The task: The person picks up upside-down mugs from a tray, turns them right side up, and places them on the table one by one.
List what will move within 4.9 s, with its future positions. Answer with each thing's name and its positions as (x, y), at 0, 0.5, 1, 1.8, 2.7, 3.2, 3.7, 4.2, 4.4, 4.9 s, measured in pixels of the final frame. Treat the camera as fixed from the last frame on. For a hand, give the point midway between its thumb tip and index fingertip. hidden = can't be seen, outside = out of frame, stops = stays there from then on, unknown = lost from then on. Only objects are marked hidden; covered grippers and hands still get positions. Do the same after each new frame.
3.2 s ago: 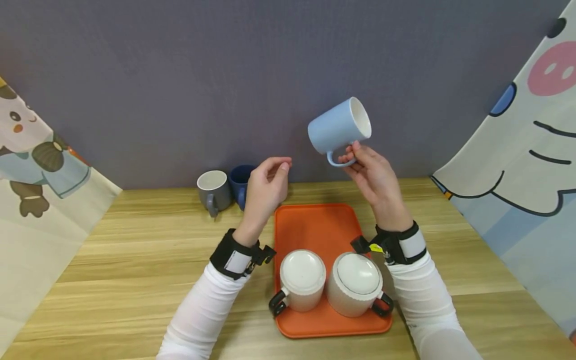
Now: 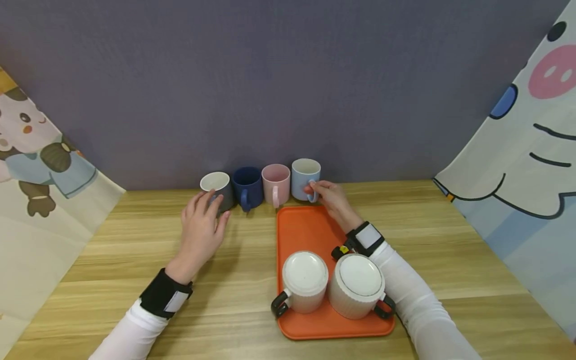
left hand: (226, 206) (223, 207) (224, 207) (226, 208) (229, 206) (237, 204) (250, 202) (262, 201) (267, 200) (275, 202)
right hand: (312, 184) (309, 188) (308, 190) (309, 191) (334, 186) (345, 200) (357, 214) (367, 228) (370, 234) (376, 258)

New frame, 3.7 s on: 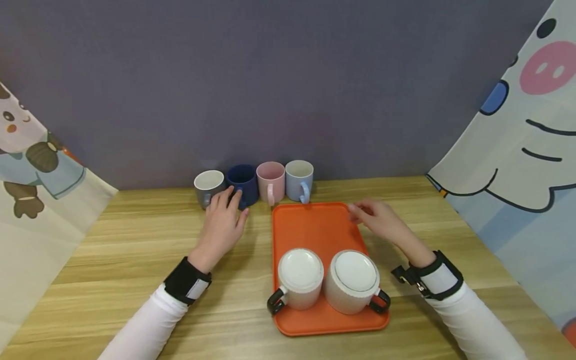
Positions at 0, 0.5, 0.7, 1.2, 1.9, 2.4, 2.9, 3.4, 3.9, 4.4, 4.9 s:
ribbed white mug with black rim and handle: (352, 282) (352, 282) (352, 282) (352, 282) (352, 282) (352, 282) (350, 280) (348, 277) (346, 270) (346, 264) (345, 255)
left hand: (245, 200) (257, 199) (262, 198) (271, 200) (284, 202) (290, 202) (286, 200) (286, 200) (285, 199) (283, 198) (280, 195)
right hand: (353, 211) (362, 224) (366, 230) (372, 254) (388, 297) (385, 308) (381, 300) (381, 293) (377, 280) (378, 272) (376, 261)

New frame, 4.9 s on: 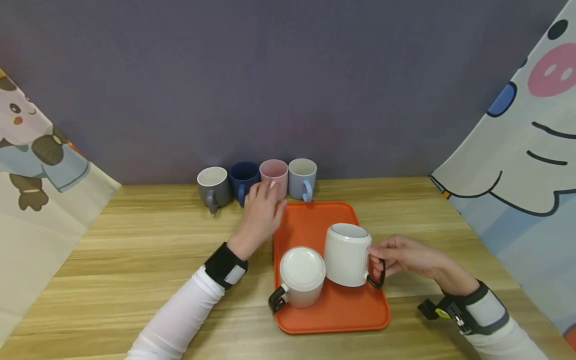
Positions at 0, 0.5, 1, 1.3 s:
ribbed white mug with black rim and handle: (347, 255) (343, 237) (341, 221) (338, 214)
right hand: (379, 261) (372, 244) (365, 226) (361, 220)

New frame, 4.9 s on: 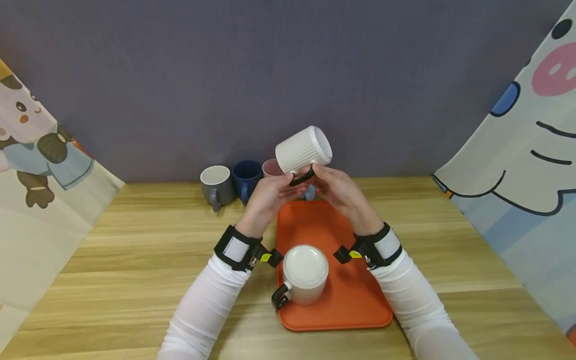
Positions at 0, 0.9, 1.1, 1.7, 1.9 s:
ribbed white mug with black rim and handle: (303, 151) (298, 145) (298, 146) (295, 142) (294, 141)
left hand: (300, 174) (287, 165) stops

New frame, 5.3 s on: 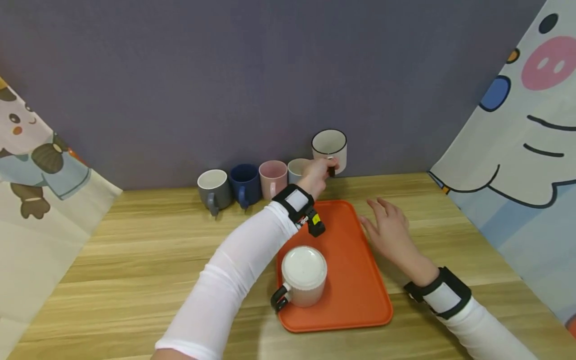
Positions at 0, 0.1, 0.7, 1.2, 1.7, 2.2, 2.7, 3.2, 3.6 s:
ribbed white mug with black rim and handle: (329, 152) (330, 155) (332, 166) (331, 171) stops
left hand: (341, 158) (342, 160) (343, 170) (340, 176) (341, 178) (340, 182) (344, 179) (351, 177) (352, 164)
right hand: (368, 211) (370, 211) (382, 214) (387, 215) (392, 216) (393, 216) (393, 216) (389, 212) (386, 209)

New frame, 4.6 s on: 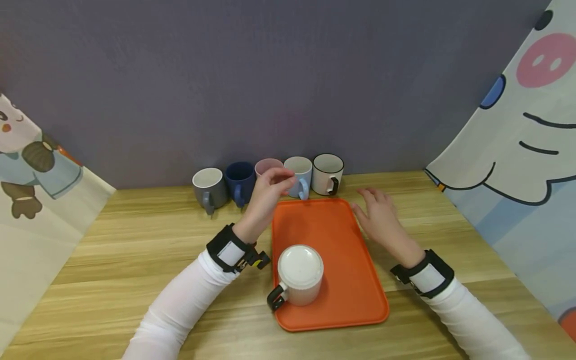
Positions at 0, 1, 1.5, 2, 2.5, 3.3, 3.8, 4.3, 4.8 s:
smooth white mug with black handle: (301, 275) (301, 275) (301, 275) (301, 275) (301, 275) (301, 275) (301, 274) (299, 266) (295, 242)
left hand: (297, 176) (283, 217) (286, 245) (280, 280) (280, 297) (286, 298) (285, 297) (285, 285) (282, 260)
right hand: (359, 197) (334, 196) (328, 196) (318, 200) (312, 203) (310, 205) (312, 204) (314, 202) (321, 195)

